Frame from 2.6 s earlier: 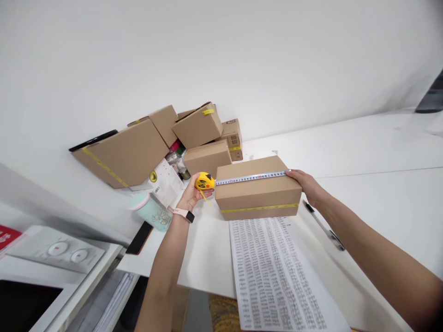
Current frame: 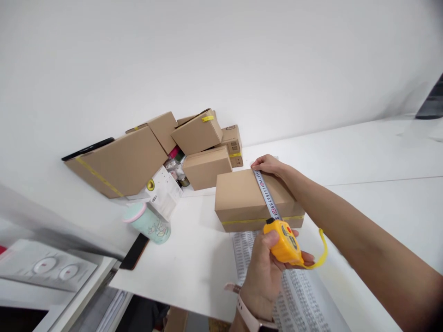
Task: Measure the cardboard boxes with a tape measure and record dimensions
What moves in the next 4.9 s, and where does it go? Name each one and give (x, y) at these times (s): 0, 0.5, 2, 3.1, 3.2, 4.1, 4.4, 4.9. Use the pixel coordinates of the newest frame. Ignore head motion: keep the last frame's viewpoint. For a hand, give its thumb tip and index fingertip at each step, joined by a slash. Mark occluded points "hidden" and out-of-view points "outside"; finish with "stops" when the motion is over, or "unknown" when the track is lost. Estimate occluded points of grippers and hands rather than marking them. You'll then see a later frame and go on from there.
yellow tape measure: (282, 241) (280, 244) (216, 210) (274, 218) (278, 222) (286, 227) (285, 241) (260, 219)
left hand: (274, 231)/(286, 228) (273, 232)/(289, 234) (216, 207)/(214, 196) (276, 204)/(279, 210) (279, 208)/(281, 212) (293, 217)/(288, 216) (309, 263)/(280, 219) (282, 239)/(253, 194)
right hand: (254, 172)/(253, 170) (255, 172)/(254, 170) (281, 170)/(284, 166) (247, 157)/(254, 162) (246, 159)/(253, 162) (248, 159)/(256, 159) (268, 137)/(278, 138) (305, 200)/(298, 202)

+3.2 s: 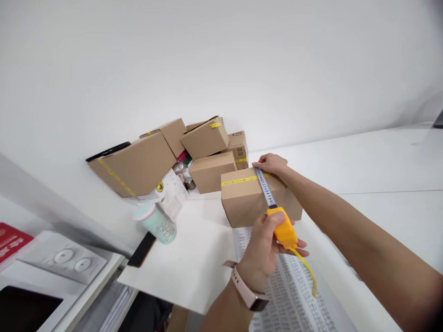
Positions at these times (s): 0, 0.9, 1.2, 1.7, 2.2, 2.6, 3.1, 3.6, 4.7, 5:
yellow tape measure: (282, 228) (291, 233) (289, 247) (265, 223) (205, 191) (206, 203) (213, 194) (239, 188) stops
black and clear pen: (348, 256) (348, 256) (348, 256) (348, 256) (348, 256) (348, 256) (348, 256) (364, 240) (315, 217) (315, 218)
left hand: (282, 212)/(284, 216) (295, 220)/(292, 220) (310, 264)/(283, 223) (284, 242)/(258, 198) (200, 184)/(210, 185) (202, 200)/(206, 194) (225, 202)/(214, 185) (251, 194)/(244, 177) (290, 254)/(303, 254) (288, 251)/(300, 254)
right hand: (252, 164)/(259, 167) (254, 165)/(261, 165) (273, 145)/(283, 145) (309, 206)/(302, 207) (295, 169)/(282, 181) (291, 210)/(284, 191) (317, 219)/(326, 217) (328, 218)/(328, 221) (298, 228)/(309, 237) (300, 232)/(309, 240)

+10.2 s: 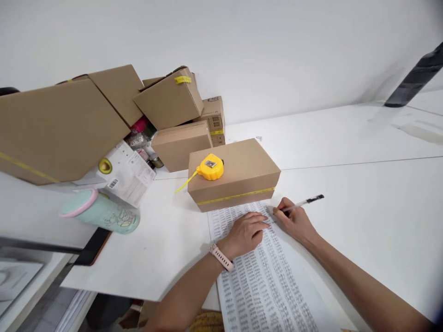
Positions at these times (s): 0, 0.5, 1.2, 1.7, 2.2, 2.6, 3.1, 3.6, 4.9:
yellow tape measure: (211, 167) (211, 167) (211, 167) (211, 167) (211, 167) (210, 167) (252, 228) (230, 220) (171, 170)
black and clear pen: (299, 204) (299, 204) (300, 204) (305, 204) (295, 219) (292, 225) stops
left hand: (260, 230)/(272, 230) (260, 230)/(271, 229) (260, 230)/(272, 229) (260, 229)/(272, 229) (227, 198)/(231, 189) (222, 174)/(198, 153) (259, 246)/(262, 217) (226, 226)/(230, 208) (164, 163)/(173, 163)
right hand: (273, 209)/(281, 215) (273, 209)/(281, 215) (274, 208)/(282, 214) (276, 205)/(284, 213) (296, 206)/(281, 200) (298, 207)/(282, 197) (303, 207)/(285, 207) (275, 198)/(274, 215) (258, 153)/(264, 161)

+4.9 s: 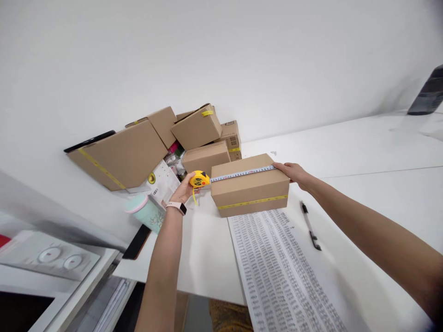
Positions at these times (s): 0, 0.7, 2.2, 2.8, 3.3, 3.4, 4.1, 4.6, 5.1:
yellow tape measure: (200, 180) (202, 183) (270, 205) (270, 207) (212, 217) (213, 210) (218, 198) (265, 195) (272, 197)
left hand: (196, 173)/(202, 174) (201, 182)/(206, 182) (267, 192)/(270, 195) (272, 198)/(272, 199) (217, 213)/(207, 207) (216, 208)/(210, 203) (224, 194)/(216, 188) (270, 180)/(265, 188) (274, 182)/(270, 189)
right hand: (272, 164)/(279, 171) (274, 156)/(283, 162) (247, 155)/(245, 159) (249, 148)/(247, 150) (295, 201)/(285, 189) (289, 200)/(280, 184) (272, 161)/(275, 158) (266, 150)/(260, 149) (246, 152)/(241, 152)

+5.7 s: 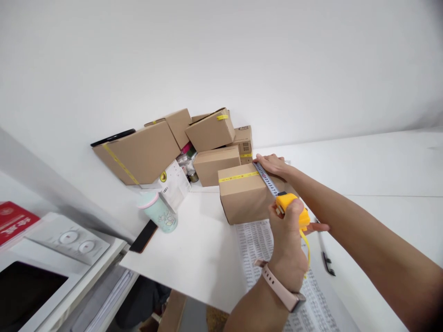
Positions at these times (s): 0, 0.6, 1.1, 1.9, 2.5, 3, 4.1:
yellow tape measure: (293, 210) (258, 214) (209, 224) (228, 228) (243, 216) (242, 195) (253, 192)
cardboard box with yellow tape stripe: (254, 193) (258, 192) (264, 216) (272, 207) stops
black and clear pen: (324, 247) (324, 247) (324, 247) (324, 247) (324, 247) (324, 247) (344, 244)
left hand: (301, 198)/(292, 201) (263, 209)/(260, 204) (207, 217)/(210, 216) (245, 248)/(235, 204) (253, 240)/(259, 201) (246, 211)/(257, 188) (303, 273)/(308, 269)
right hand: (257, 155)/(255, 163) (259, 154)/(255, 163) (282, 189)/(278, 175) (347, 206)/(344, 187) (317, 182)/(306, 178) (275, 183)/(270, 189) (342, 237)/(329, 233)

